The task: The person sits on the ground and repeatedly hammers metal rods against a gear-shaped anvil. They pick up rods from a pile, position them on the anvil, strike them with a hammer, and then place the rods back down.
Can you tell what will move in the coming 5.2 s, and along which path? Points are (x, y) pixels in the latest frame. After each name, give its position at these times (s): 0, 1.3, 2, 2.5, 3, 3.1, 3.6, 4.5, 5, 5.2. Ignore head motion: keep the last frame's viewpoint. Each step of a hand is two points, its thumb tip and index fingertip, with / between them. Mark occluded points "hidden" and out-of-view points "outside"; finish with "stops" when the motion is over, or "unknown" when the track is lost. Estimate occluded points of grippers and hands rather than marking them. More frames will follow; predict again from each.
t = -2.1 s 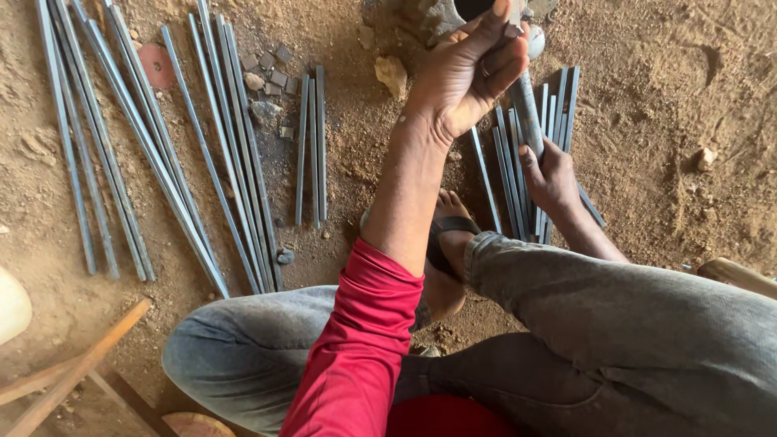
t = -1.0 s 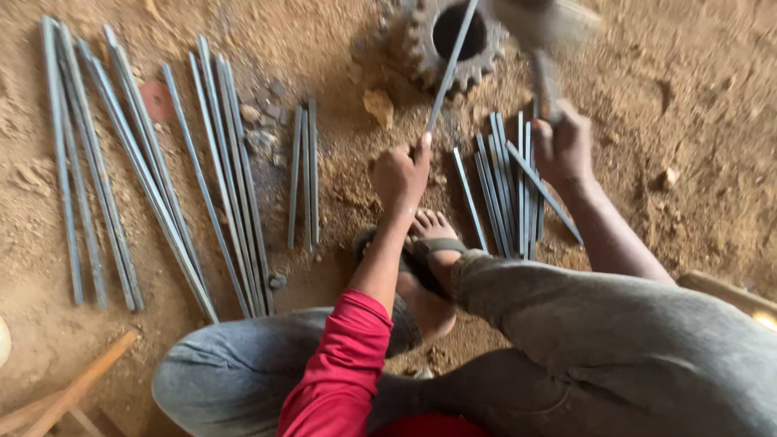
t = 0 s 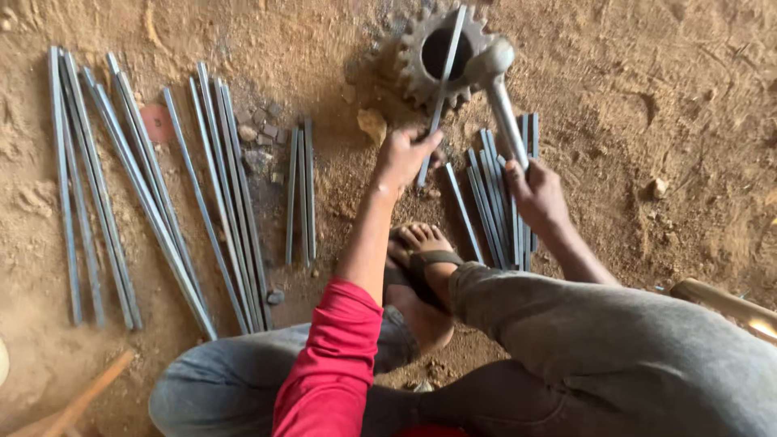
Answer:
metal-handled hammer: (501, 107) (515, 32) (507, 107) (508, 129) (510, 132) (509, 118) (615, 116) (504, 104) (504, 111) (509, 103)
short square steel rod: (442, 97) (433, 83) (449, 79) (450, 94) (450, 111) (450, 114) (442, 86) (432, 93) (442, 67) (436, 87)
left hand: (439, 136)/(439, 143) (412, 140)/(414, 153) (442, 117)/(454, 126) (460, 92)/(465, 94) (452, 95)/(458, 101) (452, 100)/(457, 110) (440, 104)/(431, 123) (430, 132)/(431, 139) (432, 97)/(453, 101) (424, 130)/(434, 138)
right hand: (513, 166)/(515, 180) (530, 101)/(526, 117) (515, 165)/(522, 177) (509, 172)/(513, 182) (507, 172)/(508, 180) (509, 170)/(510, 182) (553, 146)/(541, 151) (510, 156)/(510, 168) (506, 164)/(511, 177) (520, 162)/(517, 177)

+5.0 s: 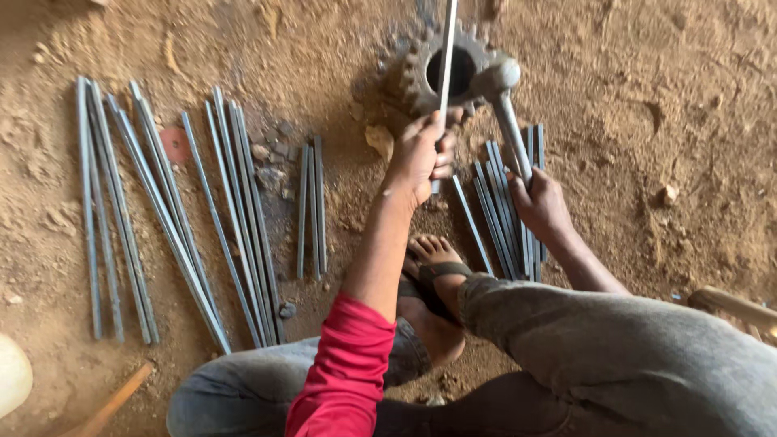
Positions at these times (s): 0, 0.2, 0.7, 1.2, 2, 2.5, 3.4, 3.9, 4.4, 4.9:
metal-handled hammer: (509, 124) (513, 116) (509, 59) (525, 59) (535, 38) (527, 43) (508, 144) (509, 142) (604, 117) (562, 60)
short square steel rod: (446, 85) (441, 103) (442, 101) (440, 101) (443, 89) (442, 90) (468, 95) (451, 109) (442, 111) (440, 102)
left hand: (437, 113)/(458, 117) (430, 145)/(441, 152) (430, 141)/(434, 156) (425, 141)/(419, 135) (430, 130)/(429, 144) (430, 130)/(430, 146) (446, 98)/(467, 103) (445, 138)/(459, 144) (423, 166)/(412, 194) (422, 166)/(413, 193)
right hand: (513, 176)/(518, 188) (526, 173)/(523, 188) (536, 106)/(540, 127) (544, 102)/(546, 125) (546, 75)/(557, 108) (547, 91)/(553, 120) (516, 190)/(527, 205) (514, 188)/(526, 203) (552, 160)/(546, 169) (553, 101)/(555, 121)

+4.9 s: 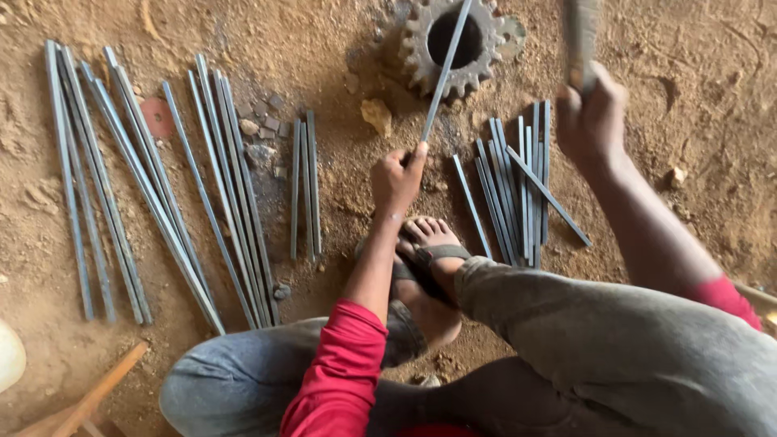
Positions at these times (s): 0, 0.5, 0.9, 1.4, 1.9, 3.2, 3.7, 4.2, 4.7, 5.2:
metal-handled hammer: (579, 30) (514, 107) (526, 113) (529, 121) (532, 93) (514, 112) (517, 124) (512, 117) (583, 112) (553, 68)
short square steel rod: (444, 75) (460, 63) (477, 83) (453, 83) (437, 82) (470, 66) (476, 78) (450, 73) (447, 63) (446, 63)
left hand: (423, 144)/(413, 173) (443, 122)/(457, 130) (460, 81)/(479, 70) (461, 79)/(484, 83) (426, 121)/(424, 128) (458, 75)/(473, 78) (459, 74)/(477, 75) (443, 96)/(441, 97) (445, 65)/(414, 81) (439, 85)/(424, 92)
right hand: (566, 76)/(567, 99) (529, 160)/(542, 168) (524, 161)/(529, 172) (527, 159)/(532, 171) (537, 151)/(536, 164) (514, 161)/(522, 175) (513, 162)/(524, 177) (511, 169)/(513, 176) (541, 168)/(535, 171) (547, 142)/(548, 156)

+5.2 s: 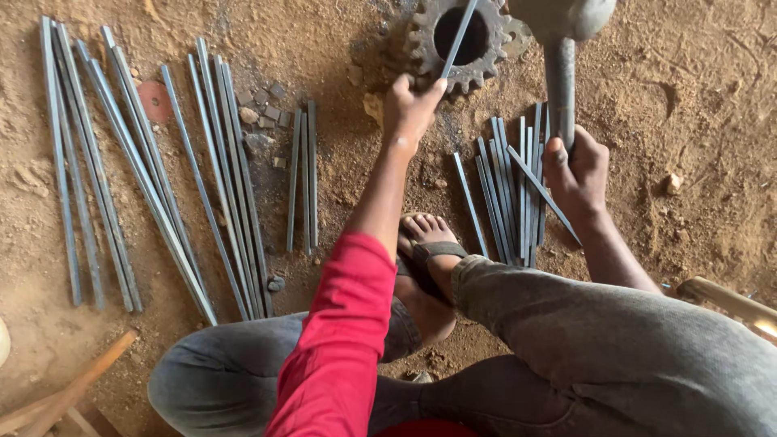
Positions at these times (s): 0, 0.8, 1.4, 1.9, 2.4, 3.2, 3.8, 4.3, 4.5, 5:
metal-handled hammer: (560, 67) (532, 66) (509, 110) (513, 129) (514, 129) (513, 119) (604, 126) (549, 72) (537, 58) (506, 109)
short square steel rod: (452, 58) (452, 62) (458, 58) (486, 72) (488, 74) (476, 76) (452, 61) (448, 74) (449, 66) (456, 54)
left hand: (444, 80)/(428, 87) (430, 123)/(426, 150) (440, 93)/(453, 101) (471, 66)/(498, 61) (470, 65)/(489, 70) (464, 73)/(475, 85) (451, 66)/(434, 91) (442, 103)/(432, 121) (439, 111)/(430, 126) (441, 82)/(459, 71)
right hand: (551, 141)/(550, 156) (531, 119)/(534, 136) (512, 160)/(515, 174) (507, 160)/(519, 179) (507, 160)/(518, 182) (509, 161)/(514, 179) (551, 145)/(546, 159) (535, 118)/(533, 127) (528, 119)/(528, 134) (509, 158)/(515, 170)

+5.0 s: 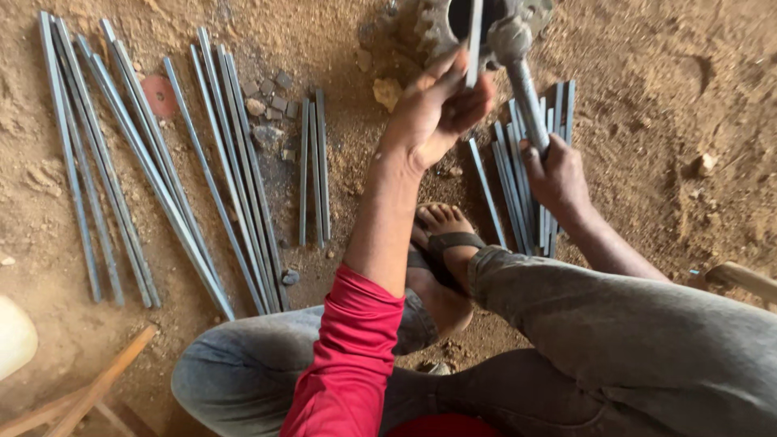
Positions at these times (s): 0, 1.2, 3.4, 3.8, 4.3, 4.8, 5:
metal-handled hammer: (524, 90) (612, 63) (542, 119) (604, 75) (600, 39) (595, 23) (545, 8)
short square steel rod: (475, 34) (458, 58) hidden (464, 52) (475, 47) (460, 59) (455, 74)
left hand: (458, 65)/(478, 53) (448, 85)/(461, 102) (470, 86)/(475, 109) (461, 57)/(454, 92) (459, 64)/(449, 103) (432, 131)/(426, 165) (426, 147)/(417, 179)
right hand: (528, 143)/(534, 155) (585, 131)/(569, 141) (538, 149)/(543, 168) (584, 145)/(577, 155) (585, 107)/(584, 119) (574, 89)/(572, 105) (565, 68)/(558, 93)

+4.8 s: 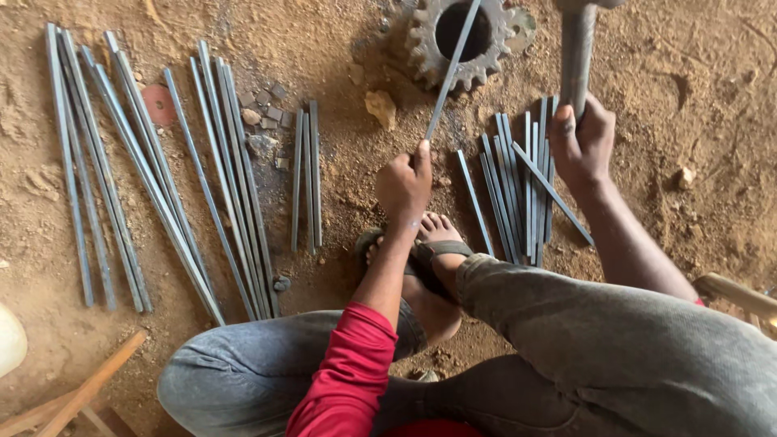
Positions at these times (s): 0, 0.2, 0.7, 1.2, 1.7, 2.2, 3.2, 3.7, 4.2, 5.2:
metal-handled hammer: (577, 44) (530, 28) (539, 74) (538, 67) (537, 68) (534, 71) (538, 98) (529, 82) (518, 67) (548, 3)
short square steel rod: (449, 75) (444, 90) (486, 142) (482, 203) stops
short square steel rod: (296, 180) (296, 180) (296, 180) (296, 180) (291, 166) (438, 77) (449, 65) (455, 58) (455, 48) (450, 76)
left hand: (424, 144)/(418, 177) (418, 159)/(409, 190) (503, 217)/(494, 227) (325, 194)/(310, 195) (296, 199)/(301, 199) (439, 105)/(447, 120) (462, 69)/(468, 76) (456, 77)/(430, 87) (457, 64)/(432, 82) (434, 152)/(416, 169)
right hand: (558, 105)/(557, 121) (550, 85)/(545, 109) (547, 119)/(547, 149) (546, 115)/(551, 142) (541, 118)/(548, 145) (538, 120)/(548, 145) (535, 127)/(544, 149) (538, 136)/(535, 155) (545, 123)/(547, 132) (552, 64)/(546, 90)

